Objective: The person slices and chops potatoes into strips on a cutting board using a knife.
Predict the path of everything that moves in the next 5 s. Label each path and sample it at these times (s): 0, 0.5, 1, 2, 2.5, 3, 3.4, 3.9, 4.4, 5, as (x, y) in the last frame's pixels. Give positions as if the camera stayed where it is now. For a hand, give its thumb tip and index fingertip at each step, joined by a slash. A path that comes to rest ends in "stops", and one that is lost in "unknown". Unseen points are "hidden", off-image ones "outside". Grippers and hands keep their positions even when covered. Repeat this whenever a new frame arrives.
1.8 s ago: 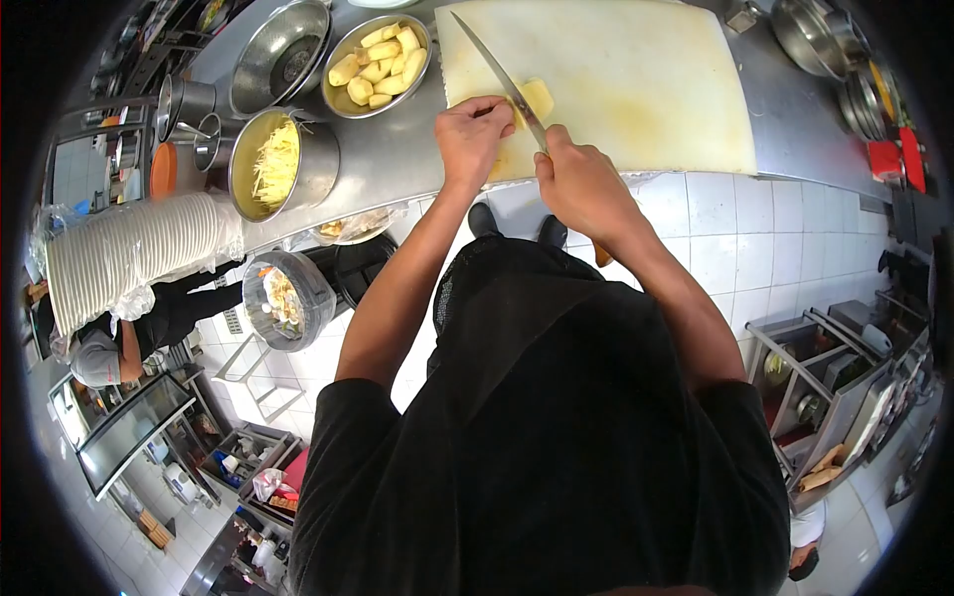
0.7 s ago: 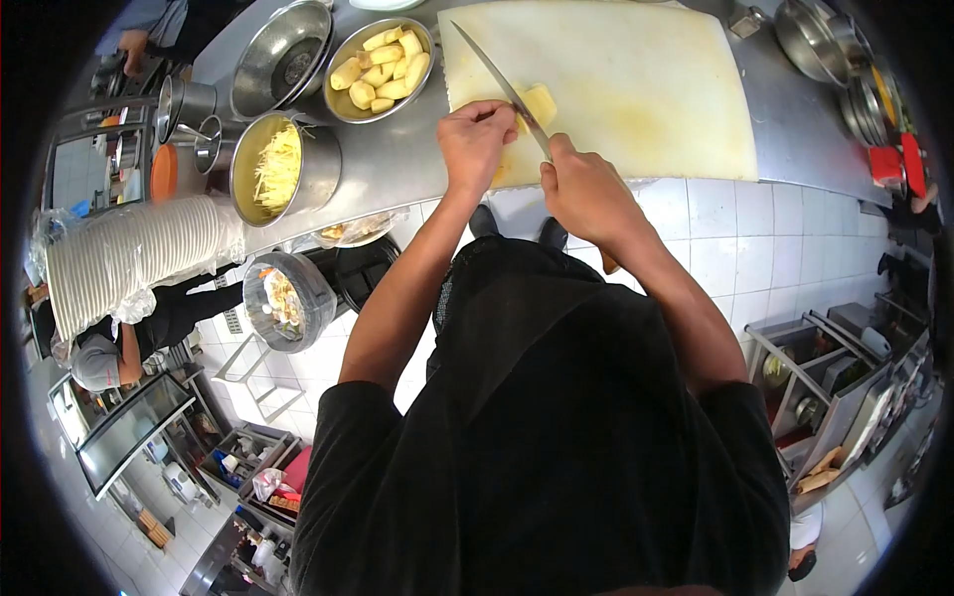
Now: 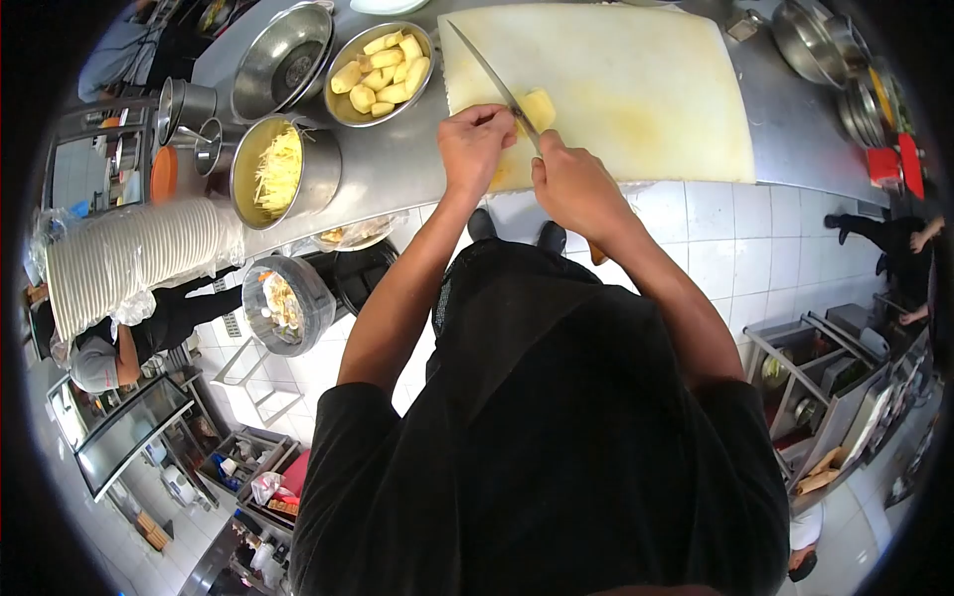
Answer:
large knife with orange handle: (531, 131) (525, 125) (593, 135) (588, 178) (586, 177) (585, 171) (558, 133) (544, 111) (538, 94) (546, 127)
left hand: (506, 113)/(508, 112) (506, 109)/(506, 111) (543, 141)/(506, 91) (534, 139)/(523, 88) (509, 132)/(524, 116) (519, 122)/(533, 109) stops
right hand: (539, 158)/(553, 159) (532, 150)/(545, 147) (599, 166)/(609, 170) (591, 214)/(603, 209) (603, 231)/(604, 194) (601, 225)/(607, 178) (567, 178)/(572, 126) (557, 165)/(562, 111) (548, 140)/(553, 86) (551, 168)/(559, 106)

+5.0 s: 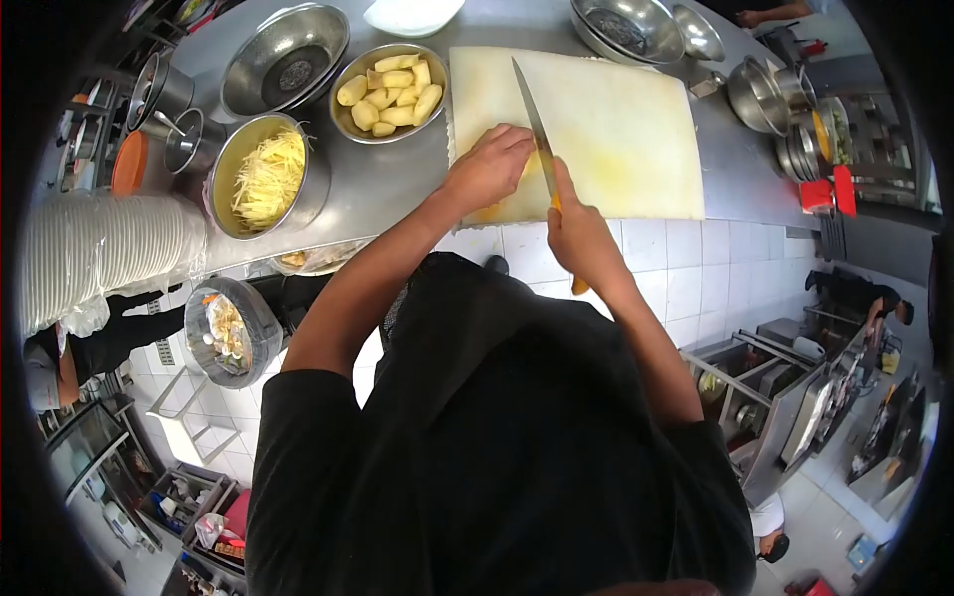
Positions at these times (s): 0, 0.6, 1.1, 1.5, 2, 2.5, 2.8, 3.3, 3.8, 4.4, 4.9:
large knife with orange handle: (549, 168) (537, 137) (544, 165) (536, 142) (539, 149) (535, 143) (534, 144) (533, 149) (541, 166) (540, 167) (529, 144)
right hand: (549, 205)/(561, 151) (541, 175)/(554, 124) (548, 200)/(558, 146) (542, 189)/(551, 138) (544, 192)/(553, 134) (542, 188)/(550, 134) (541, 190)/(550, 138) (538, 196)/(549, 139) (548, 203)/(556, 144) (543, 204)/(552, 147) (534, 181)/(543, 124)

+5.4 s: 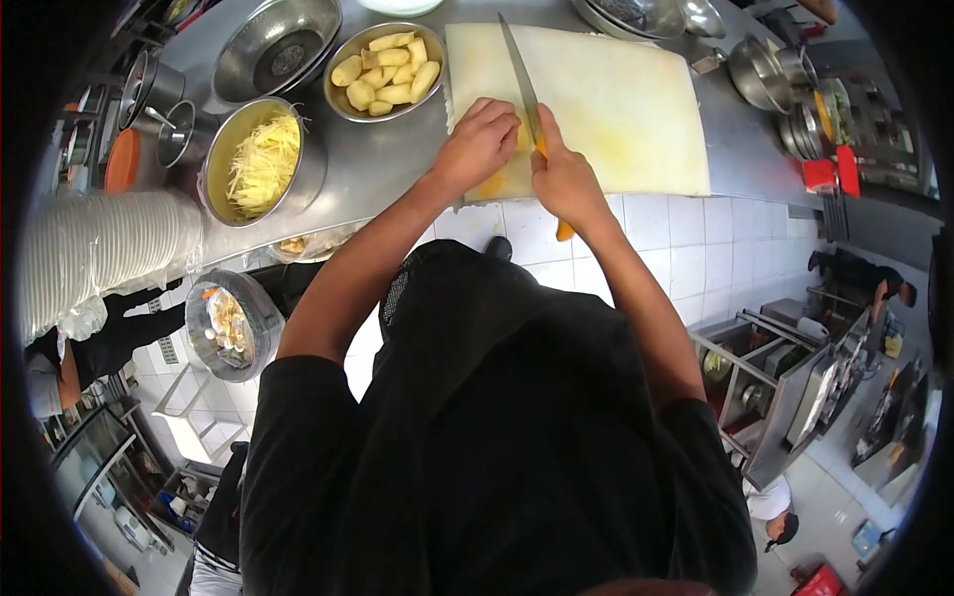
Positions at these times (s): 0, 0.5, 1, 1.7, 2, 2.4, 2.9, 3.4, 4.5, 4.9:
large knife with orange handle: (534, 121) (535, 133) (530, 100) (528, 102) (540, 119) (530, 84) (520, 75) (546, 158) (535, 132) (532, 128)
left hand: (512, 131)/(517, 122) (514, 130)/(516, 124) (515, 132)/(517, 126) (512, 131)/(514, 121) (510, 97)/(508, 93) (512, 97)/(514, 94) (510, 96)/(514, 91) (518, 133)/(518, 126) stops
right hand: (538, 159)/(549, 106) (540, 167)/(547, 111) (541, 137)/(545, 86) (538, 143)/(544, 89) (549, 159)/(553, 103) (539, 118)/(539, 70) (533, 114)/(533, 66) (554, 197)/(559, 140) (542, 167)/(548, 114) (538, 166)/(544, 112)

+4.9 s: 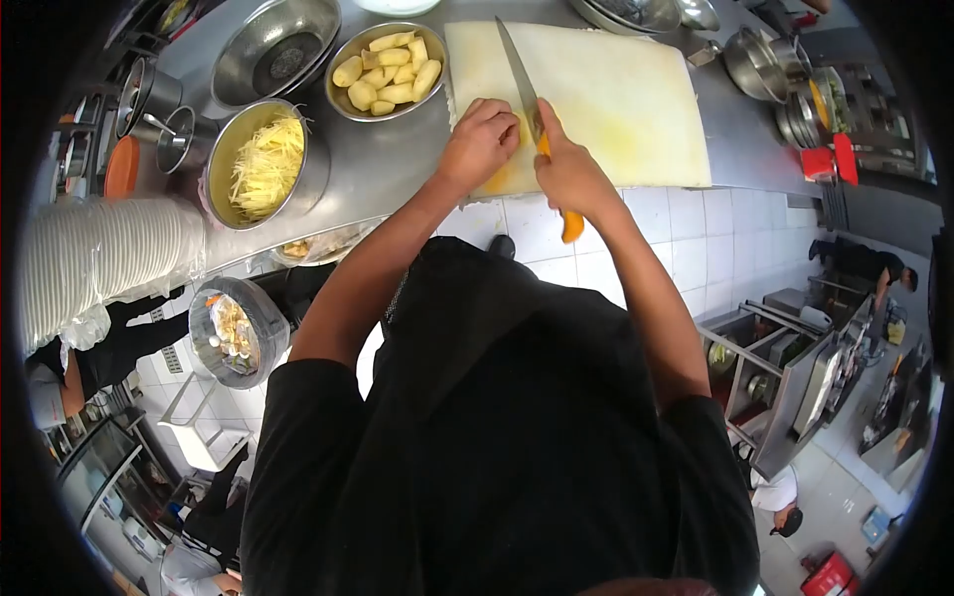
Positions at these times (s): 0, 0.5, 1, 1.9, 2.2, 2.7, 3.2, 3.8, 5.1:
large knife with orange handle: (535, 124) (537, 144) (527, 116) (527, 132) (529, 136) (524, 122) (529, 140) (520, 125) (520, 130)
peeled yellow potato piece: (525, 130) (536, 124) (525, 130) (534, 121) (535, 120) (536, 121) (537, 118) stops
right hand: (542, 161)/(546, 108) (543, 172)/(547, 113) (536, 155)/(543, 102) (533, 170)/(538, 114) (533, 168)/(538, 112) (535, 166)/(539, 108) (536, 180)/(544, 123) (529, 168)/(534, 113) (526, 163)/(531, 107)

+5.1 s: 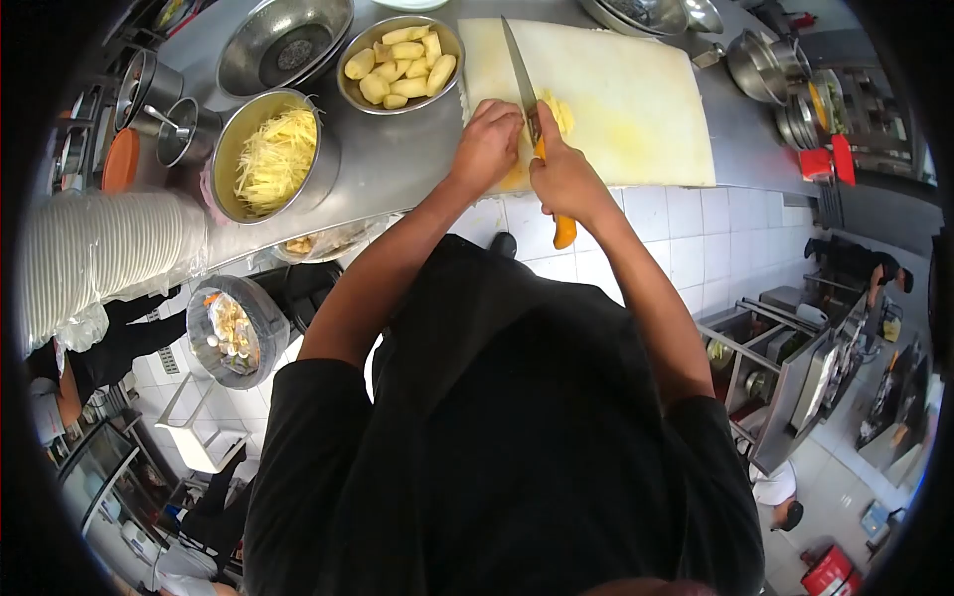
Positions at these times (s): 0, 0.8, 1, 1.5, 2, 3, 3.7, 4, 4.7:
large knife with orange handle: (535, 127) (527, 117) (535, 119) (528, 113) (569, 119) (572, 128) (580, 183) (629, 185) (679, 180)
peeled yellow potato piece: (555, 115) (556, 116) (559, 115) (557, 115) (535, 115) (535, 115) (535, 115) (611, 113) (685, 122)
left hand: (515, 127)/(520, 125) (514, 127)/(519, 124) (512, 127)/(517, 123) (516, 124)/(519, 122) (518, 117)/(515, 108) (519, 73)/(512, 59) (548, 58)/(539, 43) (535, 81)/(527, 69) (633, 135)/(628, 122)
right hand: (541, 160)/(545, 105) (535, 155)/(541, 102) (539, 155)/(545, 101) (532, 152)/(541, 101) (577, 176)/(590, 147) (590, 179)/(599, 160) (606, 241)/(595, 198) (639, 235)/(637, 198) (680, 230)/(694, 207)

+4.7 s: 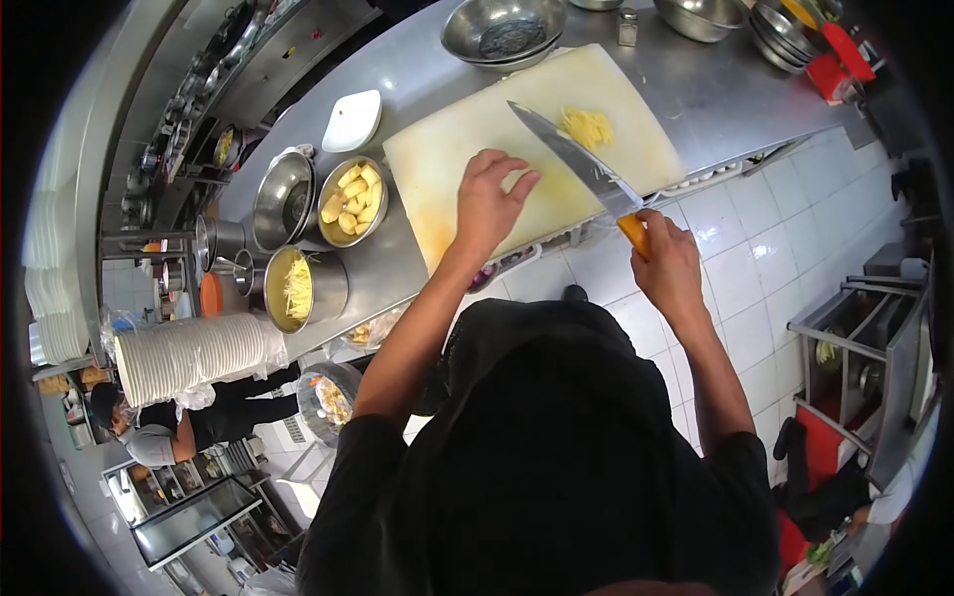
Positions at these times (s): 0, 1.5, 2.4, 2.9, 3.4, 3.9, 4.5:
large knife with orange handle: (613, 194) (600, 173) (552, 206) (547, 204) (548, 203) (549, 206) (557, 223)
elongated peeled potato with dark spots: hidden hidden hidden hidden (338, 204) (400, 190) (462, 199)
left hand: (533, 177)/(522, 166) (584, 113)/(594, 109) (331, 232)/(320, 215) (356, 191)/(356, 172) (333, 185)/(334, 175) (389, 199)/(383, 198) (449, 218)/(438, 200)
right hand: (640, 249)/(641, 216) (633, 220)/(631, 195) (565, 248)/(569, 225) (551, 245)/(563, 221) (555, 243)/(564, 217) (561, 245)/(566, 221) (564, 252)/(568, 223)

